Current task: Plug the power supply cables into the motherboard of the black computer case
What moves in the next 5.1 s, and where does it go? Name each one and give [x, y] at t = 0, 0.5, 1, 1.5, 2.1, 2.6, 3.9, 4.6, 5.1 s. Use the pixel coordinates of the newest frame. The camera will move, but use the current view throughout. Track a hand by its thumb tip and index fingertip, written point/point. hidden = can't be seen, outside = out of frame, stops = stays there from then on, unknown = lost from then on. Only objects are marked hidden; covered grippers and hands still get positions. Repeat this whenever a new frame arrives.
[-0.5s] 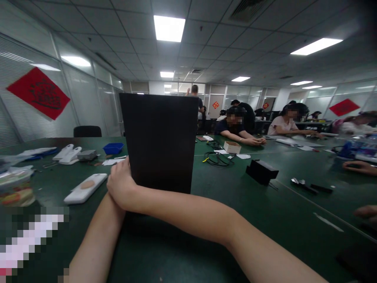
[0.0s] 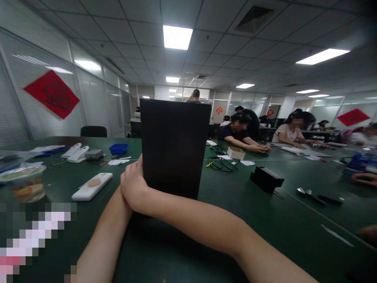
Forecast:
black computer case: [174, 156] [193, 154] [195, 151] [193, 145] [194, 148] stops
multicolored power cable bundle with connector: hidden [199, 159] [199, 159] [199, 159] [199, 159] [186, 154] [218, 140] [216, 136] [212, 136]
right hand: [126, 184]/[127, 176] [157, 181]/[159, 172] [188, 178]/[190, 173] [208, 166]/[215, 167] [211, 170]/[217, 170] [185, 163]/[185, 160] [215, 144]/[226, 149] [218, 138]/[224, 146] [212, 140]/[219, 148]

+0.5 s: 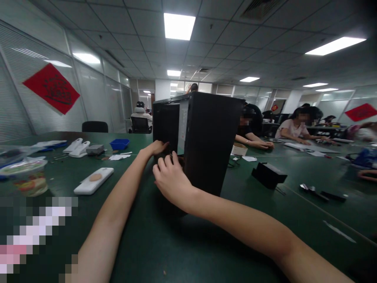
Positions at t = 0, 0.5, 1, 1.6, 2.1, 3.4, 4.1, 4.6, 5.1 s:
black computer case: [194, 149] [196, 146] [194, 140] [195, 143] stops
multicolored power cable bundle with connector: [181, 160] [181, 160] [181, 160] [181, 160] [187, 149] [223, 134] [221, 130] [215, 130] [211, 136]
left hand: [171, 142]/[165, 151] [174, 153]/[162, 157] [176, 161]/[170, 159] [175, 167]/[172, 166] [180, 160]/[178, 161] [199, 167]/[207, 123] [203, 163]/[204, 125] [207, 143]/[204, 111] [202, 143]/[205, 124]
right hand: [157, 176]/[159, 167] [188, 173]/[191, 168] [209, 162]/[216, 162] [212, 165]/[219, 165] [185, 158]/[186, 155] [217, 138]/[228, 144] [220, 132]/[226, 141] [214, 134]/[221, 143] [206, 140]/[214, 148]

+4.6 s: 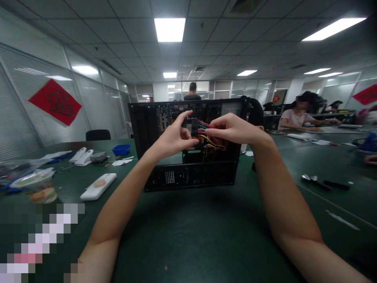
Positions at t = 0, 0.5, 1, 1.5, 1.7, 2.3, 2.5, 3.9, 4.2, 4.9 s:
multicolored power cable bundle with connector: [201, 130] [199, 136] [198, 142] [194, 139] [193, 137] [191, 138] [190, 139] [191, 140] [194, 137] [192, 133]
left hand: [199, 142]/[194, 113] [194, 143]/[196, 124] [194, 150]/[196, 133] [190, 145]/[192, 130] [189, 143]/[191, 130] [189, 145]/[188, 133] [189, 145]/[187, 134] [191, 149]/[190, 132] [187, 140]/[191, 121] [183, 130]/[182, 126]
right hand: [203, 134]/[212, 141] [196, 140]/[207, 147] [193, 139]/[201, 148] [190, 143]/[184, 140] [189, 143]/[183, 139] [188, 144]/[179, 138] [187, 144]/[178, 132] [190, 146]/[179, 134] [190, 136]/[184, 119] [193, 118]/[185, 114]

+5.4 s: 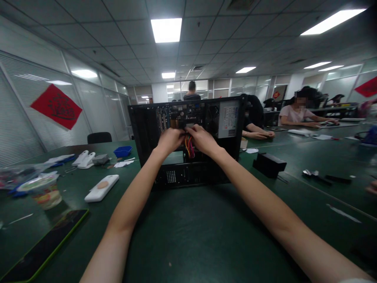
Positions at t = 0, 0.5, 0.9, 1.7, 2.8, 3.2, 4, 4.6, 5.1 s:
multicolored power cable bundle with connector: [189, 140] [189, 151] stops
left hand: [183, 137]/[185, 134] [187, 146]/[188, 145] [186, 149]/[187, 149] stops
right hand: [191, 136]/[185, 131] [197, 147]/[194, 146] [195, 150]/[193, 149] [195, 151]/[193, 149] [195, 151]/[193, 150] [196, 148]/[194, 147] [194, 149]/[194, 147] [197, 148]/[194, 148] [197, 147]/[195, 150]

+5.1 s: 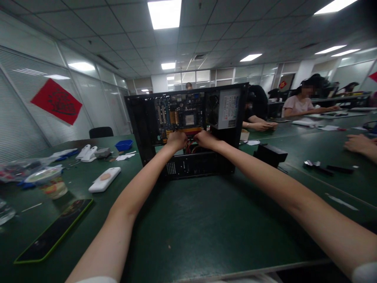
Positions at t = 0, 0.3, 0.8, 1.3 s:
right hand: [197, 139]/[195, 142] [197, 139]/[195, 142] [197, 139]/[195, 142] [201, 146]/[204, 145]

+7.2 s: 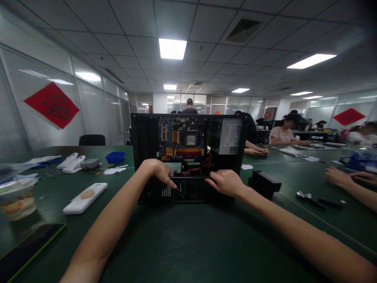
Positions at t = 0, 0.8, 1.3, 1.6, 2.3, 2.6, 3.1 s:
multicolored power cable bundle with connector: [197, 171] [178, 158] [195, 154] [196, 153] [195, 152] stops
left hand: [177, 188]/[165, 183] [178, 172]/[176, 172] [192, 167]/[195, 155] [193, 166]/[199, 150] [192, 163]/[197, 146] stops
right hand: [206, 179]/[213, 179] [180, 163]/[179, 157] [194, 157]/[196, 159] [196, 162]/[202, 164] [195, 156]/[199, 160] [194, 157]/[198, 160] [191, 158]/[195, 162]

